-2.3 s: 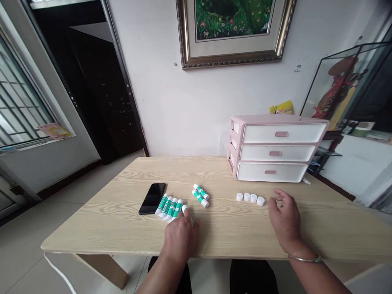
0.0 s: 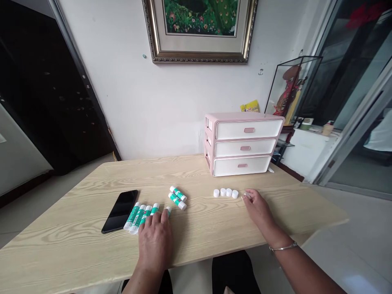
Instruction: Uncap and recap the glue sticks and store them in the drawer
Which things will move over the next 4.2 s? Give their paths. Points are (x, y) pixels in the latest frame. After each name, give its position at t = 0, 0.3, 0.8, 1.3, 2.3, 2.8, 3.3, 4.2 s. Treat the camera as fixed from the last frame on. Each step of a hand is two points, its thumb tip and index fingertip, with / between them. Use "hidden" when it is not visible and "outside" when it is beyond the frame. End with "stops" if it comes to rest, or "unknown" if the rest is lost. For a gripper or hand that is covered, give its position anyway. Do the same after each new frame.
green and white glue stick: (165, 216) (159, 214) (158, 214) (155, 221) stops
white glue stick cap: (246, 194) (242, 193) (240, 194) stops
green and white glue stick: (177, 201) (177, 201) (177, 201) (177, 200) (189, 258) (195, 293) outside (188, 293)
left hand: (163, 220)/(166, 213) (160, 219)/(161, 217) (162, 218)/(162, 216) (162, 221)/(164, 222) (193, 269)/(195, 253) outside/(207, 291) unknown
right hand: (245, 195)/(244, 190) (242, 194)/(238, 187) (224, 198)/(219, 193) (181, 206)/(187, 205) (195, 243)/(194, 246) (198, 273)/(188, 274) (205, 270)/(195, 273) (190, 264)/(182, 263)

